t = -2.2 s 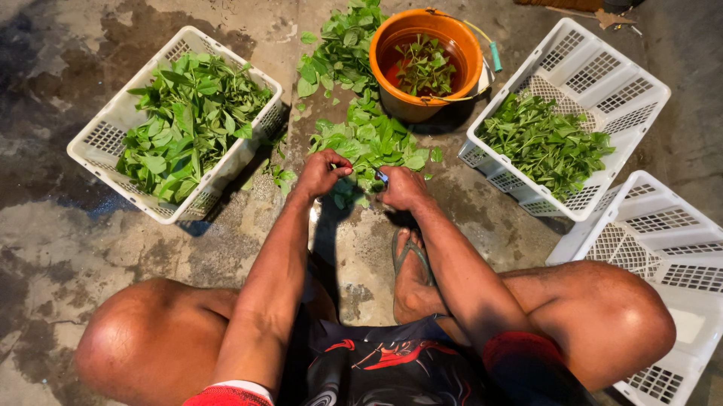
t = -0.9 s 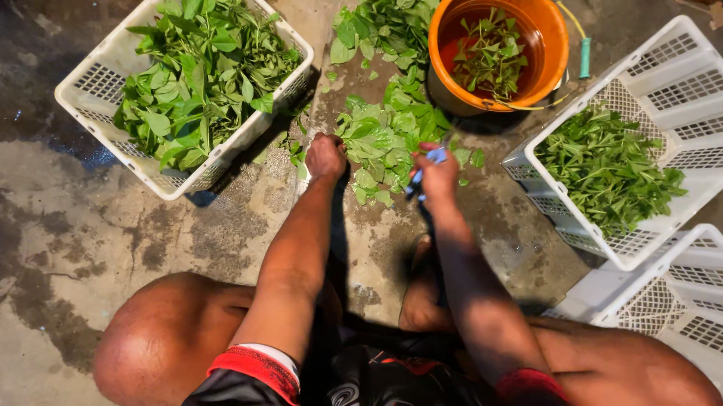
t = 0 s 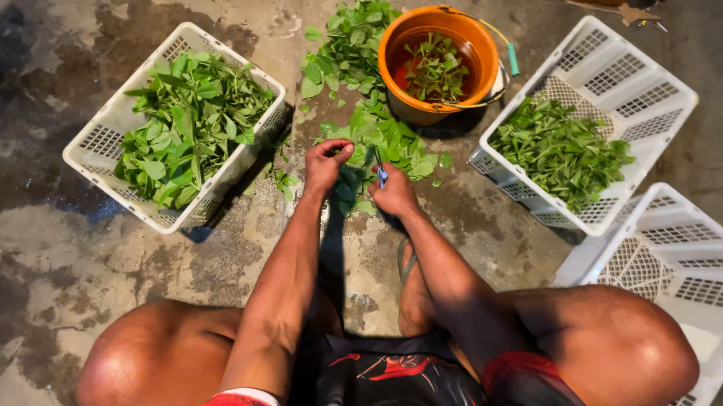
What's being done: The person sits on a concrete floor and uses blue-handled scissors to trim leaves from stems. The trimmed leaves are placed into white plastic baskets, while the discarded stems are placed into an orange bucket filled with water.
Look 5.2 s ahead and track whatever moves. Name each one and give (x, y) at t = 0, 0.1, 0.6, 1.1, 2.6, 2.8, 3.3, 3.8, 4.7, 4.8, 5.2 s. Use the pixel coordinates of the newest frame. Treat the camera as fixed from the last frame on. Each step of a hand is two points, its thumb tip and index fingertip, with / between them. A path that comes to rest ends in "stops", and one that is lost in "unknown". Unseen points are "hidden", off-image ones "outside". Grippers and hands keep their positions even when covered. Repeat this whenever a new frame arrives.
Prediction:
blue-handled scissors: (381, 174) (388, 168) (402, 168) (401, 175) (432, 134) (452, 122) (379, 178) (381, 179) (387, 155) (390, 158) (394, 185)
leafy green sprig: (361, 144) (366, 146) (375, 156) (378, 166) (415, 134) hidden hidden hidden hidden hidden hidden
leafy green sprig: hidden hidden hidden hidden hidden hidden (336, 143) (333, 144) (360, 142) (361, 146) (363, 164)
left hand: (351, 148)/(350, 144) (354, 149)/(351, 143) (362, 159)/(360, 154) (366, 170)/(367, 166) (333, 190)/(330, 188) (309, 178)/(306, 174) (312, 138)/(317, 133) (311, 146)/(313, 144) (341, 147)/(339, 141) (343, 151)/(341, 145) (347, 156)/(345, 152)
right hand: (371, 187)/(376, 171) (377, 184)/(384, 166) (395, 184)/(398, 174) (393, 194)/(400, 184) (415, 138)/(412, 138) (435, 114)/(437, 108) (364, 180)/(365, 174) (365, 182)/(367, 177) (381, 173)/(388, 157) (387, 173)/(392, 162) (396, 209)/(390, 181)

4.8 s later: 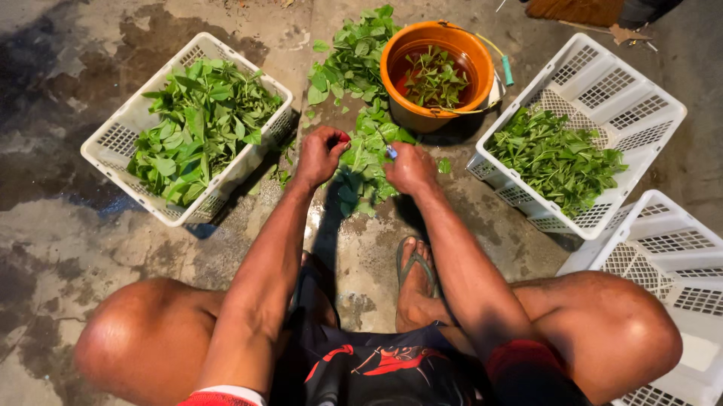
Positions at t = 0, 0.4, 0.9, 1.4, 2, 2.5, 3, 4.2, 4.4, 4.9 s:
blue-handled scissors: (391, 152) (394, 178) (401, 182) (394, 171) (432, 126) (383, 170) (376, 189) (394, 163) (406, 164) (410, 166)
leafy green sprig: (364, 140) (365, 156) (366, 162) (370, 183) (436, 102) hidden hidden hidden hidden hidden
leafy green sprig: hidden hidden hidden hidden hidden (341, 156) (340, 155) (367, 135) (370, 139) (380, 145)
left hand: (346, 145)/(345, 139) (350, 148)/(349, 144) (350, 154)/(349, 150) (356, 190)/(357, 184) (313, 158)/(315, 152) (319, 165)/(317, 163) (321, 162)/(319, 160) (361, 152)/(360, 144) (360, 154)/(361, 142) (368, 157)/(367, 151)
right hand: (388, 166)/(393, 156) (396, 201)/(391, 174) (406, 197)/(401, 190) (385, 178)/(389, 176) (414, 125)/(425, 114) (372, 175)/(375, 166) (368, 197)/(371, 187) (384, 173)/(390, 163) (397, 182)/(404, 170) (402, 187)/(409, 176)

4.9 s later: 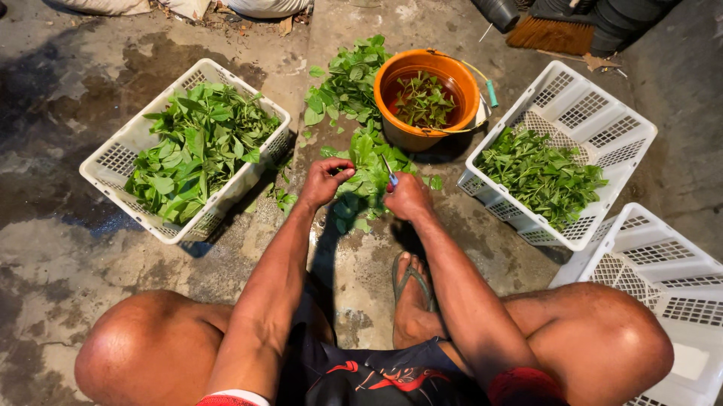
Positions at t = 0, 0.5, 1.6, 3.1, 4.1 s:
blue-handled scissors: (393, 179) (397, 184) (401, 165) (365, 195) (384, 186)
leafy green sprig: (365, 161) (369, 174) (389, 171) hidden hidden
leafy green sprig: hidden hidden hidden (352, 150) (370, 167)
left hand: (353, 171)/(353, 166) (354, 178)/(356, 173) (336, 217)/(337, 214) (338, 160)/(335, 155) (358, 173)/(360, 168)
right hand: (386, 199)/(392, 189) (389, 201)/(395, 191) (386, 169)/(386, 172) (355, 208)/(362, 198) (380, 203)/(386, 190)

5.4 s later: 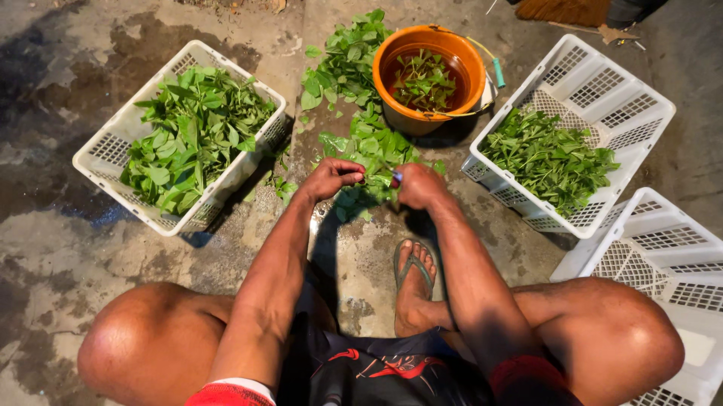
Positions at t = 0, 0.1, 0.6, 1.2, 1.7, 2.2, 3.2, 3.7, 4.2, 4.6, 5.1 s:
blue-handled scissors: (396, 177) (403, 176) (392, 171) (382, 173) (376, 189) (390, 168) (410, 148) (414, 157) (398, 159) stops
broad-leaved green sprig: hidden hidden (339, 167) (335, 167) (333, 174) (355, 142) (374, 137) (360, 128) (384, 139) (388, 144) (372, 138)
left hand: (360, 176)/(364, 171) (356, 182)/(361, 176) (340, 205)/(343, 196) (308, 176)/(311, 170) (314, 192)/(311, 184) (337, 167)/(332, 161) (356, 153)/(346, 145) (356, 148)/(352, 135) (360, 152)/(356, 145) stops
right hand: (403, 192)/(397, 182) (397, 194)/(392, 187) (378, 181)/(377, 182) (367, 169)/(365, 170) (359, 189)/(362, 192) (372, 165)/(373, 158) (392, 157)/(390, 150) (408, 175)/(409, 158) (395, 183)/(396, 165) (401, 182)/(402, 173) (404, 182)/(402, 164)

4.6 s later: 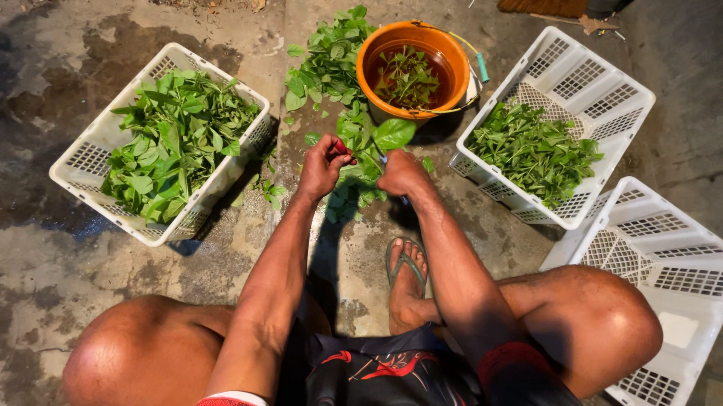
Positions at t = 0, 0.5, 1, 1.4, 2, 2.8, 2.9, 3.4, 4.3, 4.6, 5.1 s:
blue-handled scissors: (383, 159) (386, 159) (394, 167) (391, 169) (378, 178) (392, 158) (393, 159) (388, 160) (370, 190) (362, 201) (368, 193)
broad-leaved green sprig: (371, 144) (354, 139) (359, 144) (363, 155) (356, 189) (357, 171) (356, 168) (345, 170) (347, 172) (342, 179) (344, 180)
left hand: (347, 156)/(343, 150) (344, 155)/(342, 146) (345, 165)/(351, 157) (348, 171)/(347, 158) (339, 197)/(343, 187) (339, 177)/(341, 167) (336, 172)/(342, 164) (325, 157)/(337, 172) (334, 176)/(335, 162) (334, 177)/(341, 165) (335, 178)/(343, 169)
right hand: (385, 182)/(386, 174) (388, 183)/(385, 164) (398, 190)/(393, 173) (392, 193)/(392, 179) (380, 204)/(364, 180) (373, 163)/(375, 166) (373, 163)/(376, 164) (368, 166)/(370, 166) (361, 182)/(359, 192) (351, 190)/(356, 208) (353, 187)/(359, 204)

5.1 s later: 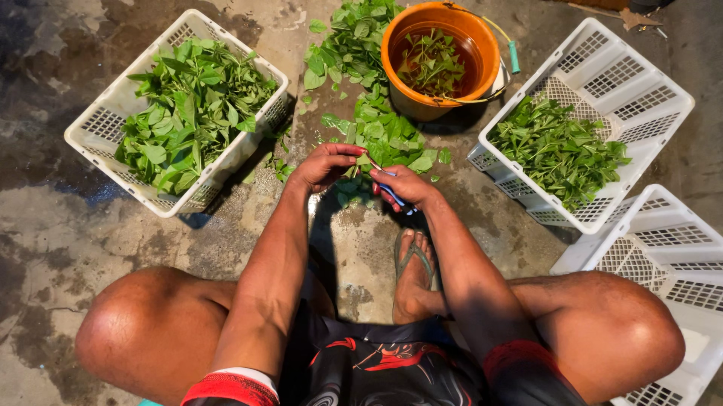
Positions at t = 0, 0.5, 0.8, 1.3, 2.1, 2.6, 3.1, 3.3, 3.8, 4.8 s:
blue-handled scissors: (386, 180) (392, 180) (384, 182) (450, 104) (390, 167) (391, 172) (392, 174) (405, 174) (452, 204) (384, 196)
broad-leaved green sprig: (363, 165) (363, 193) (364, 195) (431, 82) hidden hidden hidden hidden hidden hidden
green sprig with long upright leaves: hidden hidden (358, 155) (358, 155) (353, 158) (351, 128) (390, 136) (400, 146) (449, 169) (450, 169)
left hand: (354, 162)/(363, 153) (358, 201)/(364, 187) (363, 199)/(368, 186) (311, 168)/(308, 167) (318, 166)/(315, 167) (331, 167)/(332, 165) (371, 177)/(372, 174) (384, 183)/(383, 182) (322, 175)/(322, 173) (305, 154)/(304, 152)
right hand: (372, 173)/(377, 190) (378, 190)/(379, 188) (370, 192)/(375, 196) (432, 94)/(427, 95) (374, 166)/(375, 167) (376, 173)/(374, 171) (376, 171)/(376, 172) (391, 170)/(392, 171) (445, 201)/(446, 203) (382, 207)/(386, 204)

